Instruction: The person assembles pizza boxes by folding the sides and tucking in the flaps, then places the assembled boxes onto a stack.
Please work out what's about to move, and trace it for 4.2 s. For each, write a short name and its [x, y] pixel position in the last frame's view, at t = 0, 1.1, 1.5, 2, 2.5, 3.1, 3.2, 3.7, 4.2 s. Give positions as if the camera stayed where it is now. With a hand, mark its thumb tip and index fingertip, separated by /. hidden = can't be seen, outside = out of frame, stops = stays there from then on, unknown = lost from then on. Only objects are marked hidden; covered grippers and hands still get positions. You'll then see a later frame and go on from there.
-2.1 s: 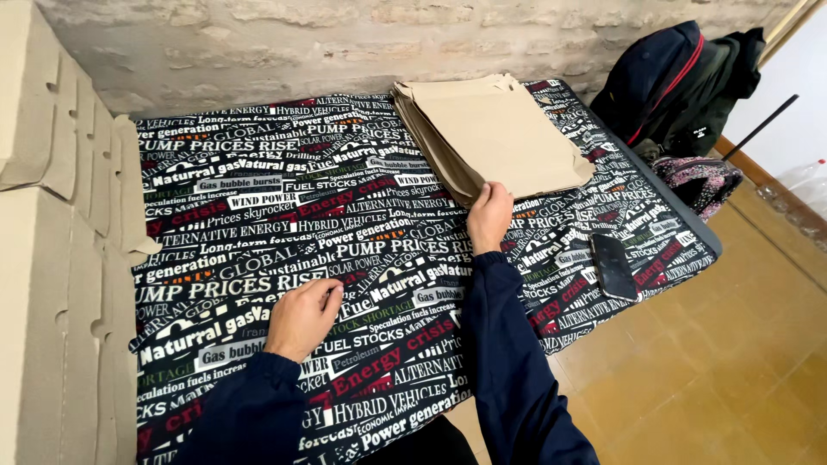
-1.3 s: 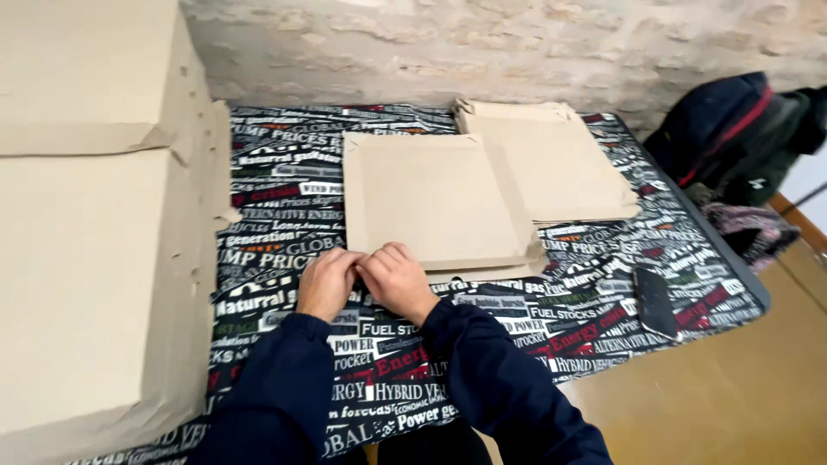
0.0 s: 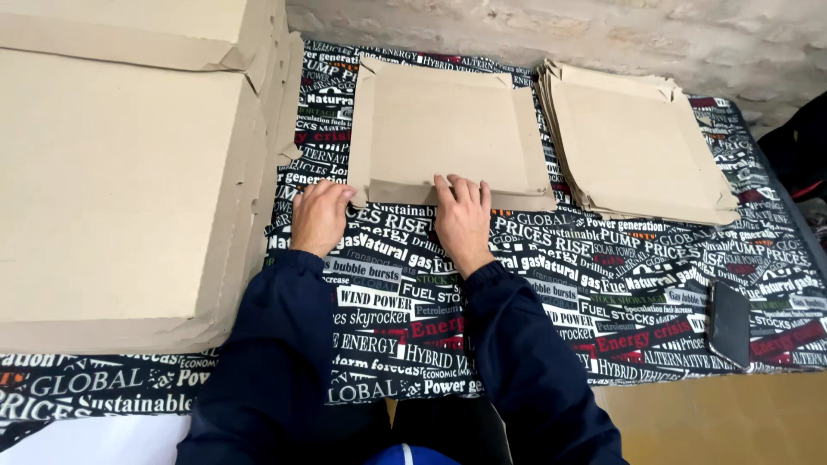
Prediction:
left hand: [350, 193]/[352, 195] [355, 181]/[348, 188] [353, 182]/[345, 189] [376, 181]/[365, 182] [383, 187]/[380, 185] [367, 199]/[365, 181] [372, 200]/[373, 182] [375, 205]/[374, 179] [350, 206]/[352, 191]
right hand: [441, 196]/[437, 177] [421, 220]/[438, 181] [422, 216]/[438, 179] [422, 218]/[438, 179] [420, 217]/[437, 179] [422, 218]/[437, 182] [423, 217]/[438, 181] [425, 216]/[438, 183] [427, 217]/[438, 197]

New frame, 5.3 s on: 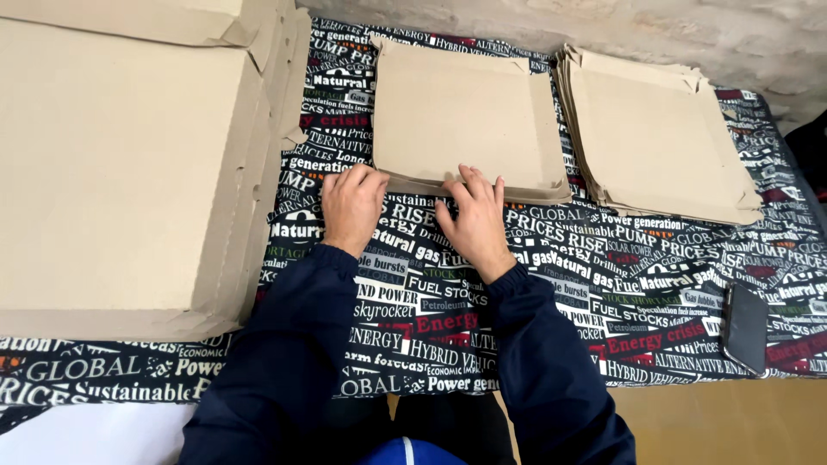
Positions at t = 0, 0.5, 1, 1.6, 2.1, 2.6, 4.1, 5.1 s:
brown cardboard pizza box: [465, 118] [468, 122] [444, 115] [428, 110] [427, 122] [447, 130] [462, 128] [464, 128]
left hand: [387, 183]/[385, 180] [365, 174]/[370, 155] [391, 207]/[389, 203] [358, 178]/[364, 165] [336, 166]/[337, 156] [315, 159]/[318, 155] [376, 200]/[376, 199] [395, 196]/[398, 192]
right hand: [438, 204]/[444, 188] [455, 191]/[463, 171] [448, 191]/[464, 165] [401, 230]/[421, 176] [448, 206]/[462, 194] [440, 209]/[461, 178] [434, 217]/[447, 193] [430, 223]/[444, 194]

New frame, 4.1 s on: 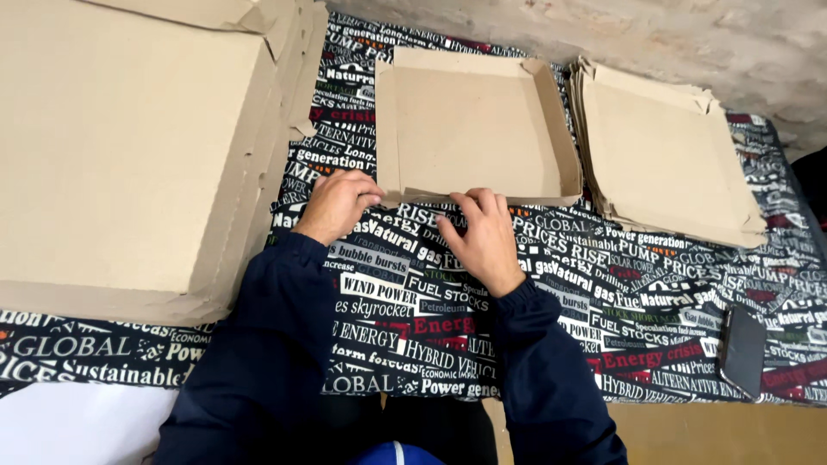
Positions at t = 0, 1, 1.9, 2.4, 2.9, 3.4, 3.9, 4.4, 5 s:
left hand: [381, 199]/[381, 197] [401, 195]/[404, 192] [392, 197]/[402, 193] [391, 196]/[404, 190] [380, 205]/[384, 202] [408, 197]/[404, 197] [416, 196]/[409, 196] [400, 187]/[407, 176] [382, 187]/[394, 172]

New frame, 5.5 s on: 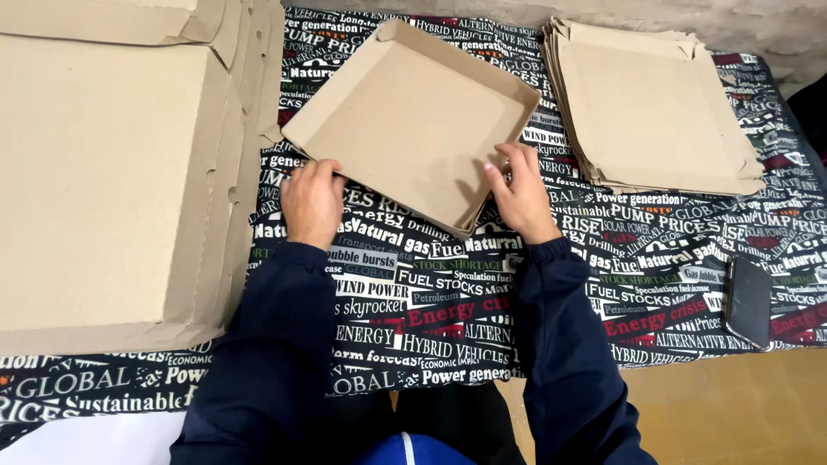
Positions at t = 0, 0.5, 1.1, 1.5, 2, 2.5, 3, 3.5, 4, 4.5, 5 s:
brown cardboard pizza box: [413, 127] [452, 125] [405, 126] [439, 120] [439, 114] stops
left hand: [341, 181]/[338, 169] [387, 186]/[388, 181] [338, 189]/[340, 172] [415, 207]/[414, 205] [336, 173]/[340, 153] [328, 173]/[325, 159] [346, 179]/[351, 158] [327, 175]/[332, 160] [327, 168]/[332, 165] [338, 167]/[338, 160] [337, 163]/[336, 159]
right hand: [487, 165]/[497, 148] [419, 218]/[430, 179] [471, 167]/[487, 164] [414, 228]/[412, 192] [422, 210]/[434, 180] [423, 208]/[440, 173] [421, 210]/[439, 172] [425, 205]/[434, 181] [418, 213]/[427, 199] [423, 202]/[431, 181] [414, 215]/[423, 188]

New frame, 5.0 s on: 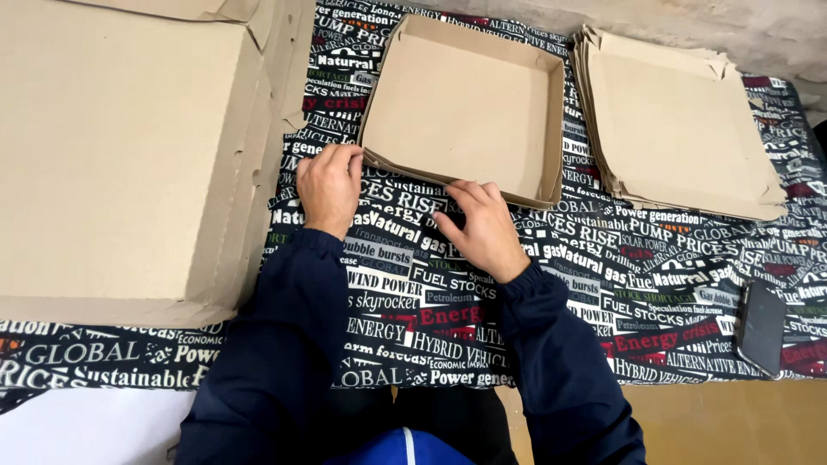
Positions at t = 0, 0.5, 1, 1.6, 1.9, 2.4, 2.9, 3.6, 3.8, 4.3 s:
brown cardboard pizza box: [467, 112] [466, 112] [465, 112] [471, 135] [490, 143] [500, 145] [504, 128] [526, 127] [516, 137] [504, 138]
left hand: [361, 156]/[360, 152] [363, 157]/[359, 156] [365, 155]/[361, 155] [369, 160]/[367, 156] [391, 178]/[398, 174] [401, 185]/[411, 181] [412, 186]/[411, 169] [419, 210]/[411, 165] [431, 210]/[424, 176] [431, 204]/[426, 187]
right hand: [436, 215]/[446, 189] [436, 214]/[447, 189] [435, 215]/[446, 189] [449, 209]/[465, 222] [436, 221]/[442, 205] [437, 222]/[434, 218] [468, 182]/[465, 184] [645, 175]/[635, 166] [627, 199]/[612, 198] [617, 215]/[612, 219]

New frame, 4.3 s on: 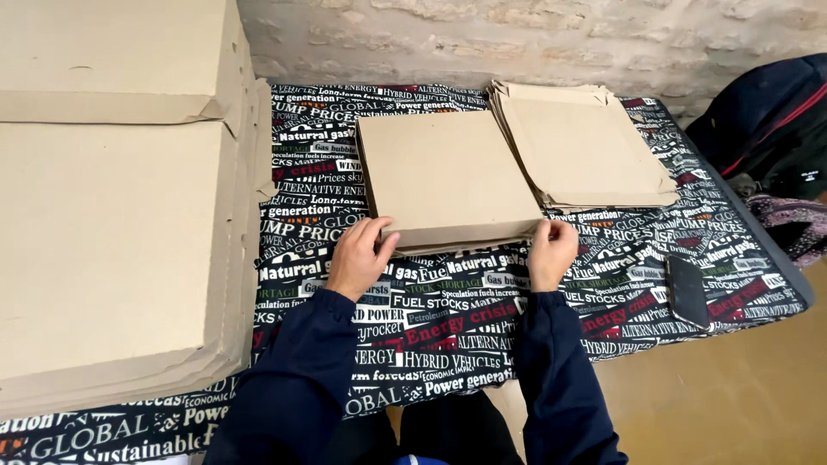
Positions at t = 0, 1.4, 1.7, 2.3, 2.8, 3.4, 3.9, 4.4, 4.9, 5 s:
brown cardboard pizza box: [446, 174] [439, 168] [438, 168] [439, 172] [381, 117] [124, 250] [74, 291] outside outside outside
left hand: [397, 235]/[391, 222] [390, 236]/[376, 210] [389, 232]/[376, 212] [372, 233]/[364, 210] [354, 250]/[320, 249] [266, 373]/[244, 346] [233, 423]/[207, 376] [185, 391]/[217, 372] [147, 358]/outside [137, 349]/outside
right hand: [549, 221]/[546, 224] [525, 225]/[536, 200] [524, 223]/[527, 202] [530, 230]/[534, 210] [522, 216]/[516, 218] [510, 222]/[504, 220] [510, 224]/[501, 225] stops

